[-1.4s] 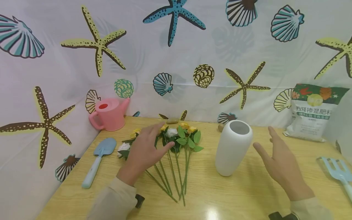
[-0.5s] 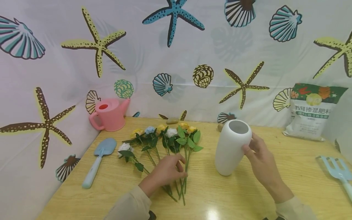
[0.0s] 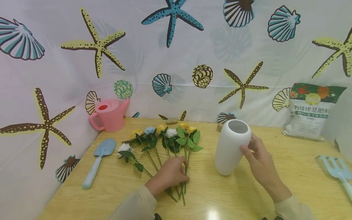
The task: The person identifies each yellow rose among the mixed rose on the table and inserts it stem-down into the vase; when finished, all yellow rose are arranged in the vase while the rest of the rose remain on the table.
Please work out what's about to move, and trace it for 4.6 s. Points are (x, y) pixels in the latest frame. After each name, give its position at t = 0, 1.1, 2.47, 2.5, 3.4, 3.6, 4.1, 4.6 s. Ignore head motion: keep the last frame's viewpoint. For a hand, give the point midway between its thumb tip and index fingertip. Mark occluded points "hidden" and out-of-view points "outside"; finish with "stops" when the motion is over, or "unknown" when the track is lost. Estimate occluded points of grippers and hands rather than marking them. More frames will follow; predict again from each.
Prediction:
yellow rose: (189, 152) (198, 147) (188, 83) (190, 82) (210, 93) stops
left hand: (184, 169) (191, 153) (205, 105) (207, 105) (220, 114) (217, 109) (213, 105) (209, 100)

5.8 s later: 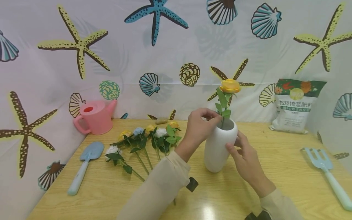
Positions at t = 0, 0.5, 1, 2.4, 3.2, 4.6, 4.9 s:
yellow rose: (226, 110) (230, 115) (232, 119) stops
yellow rose: (174, 141) (174, 141) (174, 141) (174, 145) (176, 145) (161, 107) (165, 91)
left hand: (213, 117) (214, 119) (204, 116) (174, 150) (174, 150) (165, 110) (171, 98)

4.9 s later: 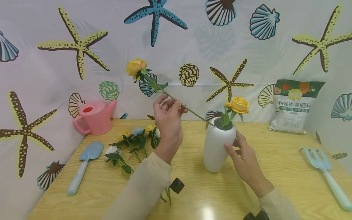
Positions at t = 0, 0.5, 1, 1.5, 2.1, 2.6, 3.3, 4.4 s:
yellow rose: (164, 92) (194, 87) (209, 96) (211, 100) (220, 108) (223, 111) stops
yellow rose: (153, 142) (153, 142) (153, 142) (153, 142) (153, 142) (153, 142) (153, 142) (153, 149)
left hand: (170, 98) (196, 101) (206, 112) (206, 109) (208, 114) (209, 114) (159, 126) (155, 145)

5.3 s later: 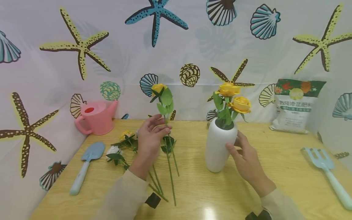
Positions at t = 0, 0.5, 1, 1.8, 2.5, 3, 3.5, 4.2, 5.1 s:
yellow rose: (165, 121) (189, 89) (196, 69) (195, 86) (193, 88) (206, 101) (214, 108) (217, 111) (217, 114)
left hand: (162, 121) (186, 94) (191, 76) (193, 89) (192, 94) (204, 108) (206, 108) (206, 111) (138, 137)

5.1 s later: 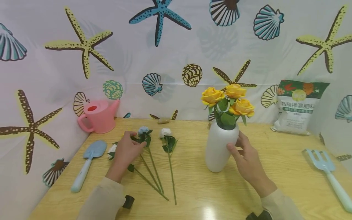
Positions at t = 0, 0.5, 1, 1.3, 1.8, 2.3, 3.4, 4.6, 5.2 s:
yellow rose: (140, 155) (138, 150) (139, 151) (139, 151) (138, 150) (131, 140) (165, 103) (189, 102) (215, 114)
left hand: (140, 136) (137, 142) (138, 144) (138, 145) (136, 141) (132, 135) (165, 111) (192, 107) (211, 117)

